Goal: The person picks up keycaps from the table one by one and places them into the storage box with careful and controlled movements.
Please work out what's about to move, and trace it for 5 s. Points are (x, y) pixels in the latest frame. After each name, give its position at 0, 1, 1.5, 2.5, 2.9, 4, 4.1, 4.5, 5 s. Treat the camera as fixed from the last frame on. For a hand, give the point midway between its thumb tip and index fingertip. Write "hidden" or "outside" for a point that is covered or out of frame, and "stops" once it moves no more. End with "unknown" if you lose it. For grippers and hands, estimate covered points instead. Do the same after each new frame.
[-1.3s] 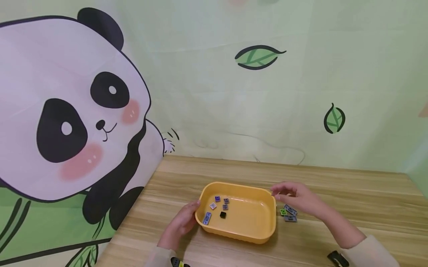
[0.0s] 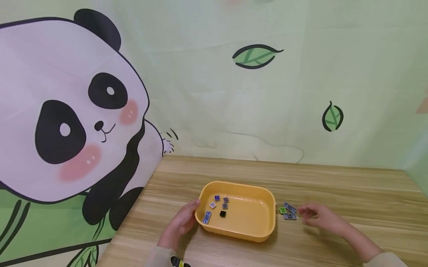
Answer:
long blue-gray keycap: (290, 217) (289, 217) (289, 217) (293, 211) (297, 203) (279, 185) (274, 183) (261, 179) (252, 175)
right hand: (291, 210) (284, 210) (284, 211) (288, 205) (292, 198) (274, 183) (269, 181) (258, 176) (249, 173)

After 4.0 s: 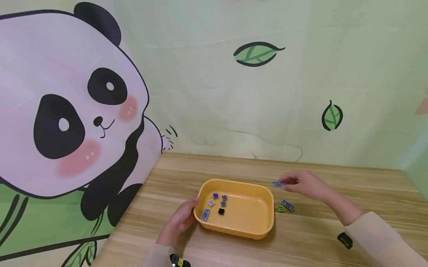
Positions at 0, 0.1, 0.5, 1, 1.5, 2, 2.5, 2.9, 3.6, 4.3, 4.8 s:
long blue-gray keycap: (278, 184) (273, 182) (261, 178) (251, 174) (239, 173) (225, 179) (220, 187) (217, 194) (216, 207) (214, 216) (215, 219)
right hand: (273, 182) (268, 180) (257, 175) (248, 172) (237, 171) (225, 175) (220, 182) (217, 189) (216, 200) (214, 208) (214, 211)

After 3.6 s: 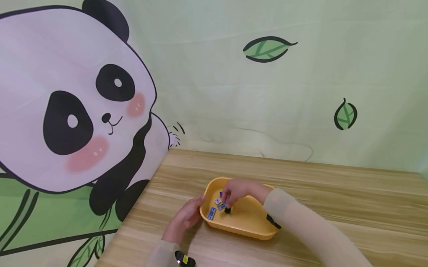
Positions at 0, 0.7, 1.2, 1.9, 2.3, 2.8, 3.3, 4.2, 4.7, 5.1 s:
long blue-gray keycap: (222, 205) (220, 215) (221, 218) stops
right hand: (223, 199) (221, 207) (221, 209) (222, 206) (224, 196) (228, 187) (234, 179) (270, 182) (284, 190) (284, 197)

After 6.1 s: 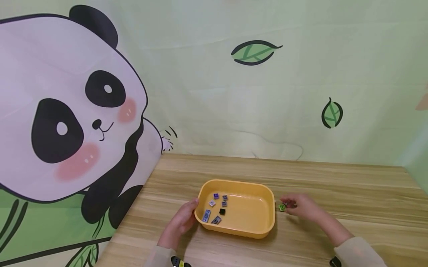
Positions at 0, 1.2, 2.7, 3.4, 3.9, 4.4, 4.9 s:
small green keycap: (282, 208) (278, 208) (285, 200) (284, 185) (270, 180) (258, 178) (246, 178)
right hand: (275, 200) (272, 204) (278, 194) (276, 183) (264, 178) (253, 175) (243, 177)

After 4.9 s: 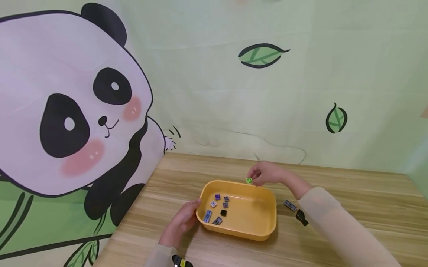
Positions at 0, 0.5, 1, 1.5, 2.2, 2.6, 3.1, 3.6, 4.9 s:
small green keycap: (249, 180) (241, 183) (236, 188) (232, 193) (230, 197) (232, 199) (234, 201) (236, 203) (237, 204)
right hand: (246, 178) (238, 180) (234, 185) (230, 190) (228, 193) (230, 194) (233, 196) (234, 198) (236, 189)

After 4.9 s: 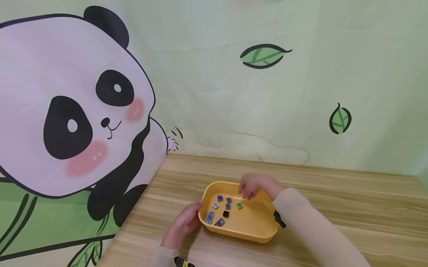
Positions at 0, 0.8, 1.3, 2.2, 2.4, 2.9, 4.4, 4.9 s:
right hand: (238, 191) (246, 180) (255, 175) (279, 177) (279, 182) (279, 192) (268, 201) unknown

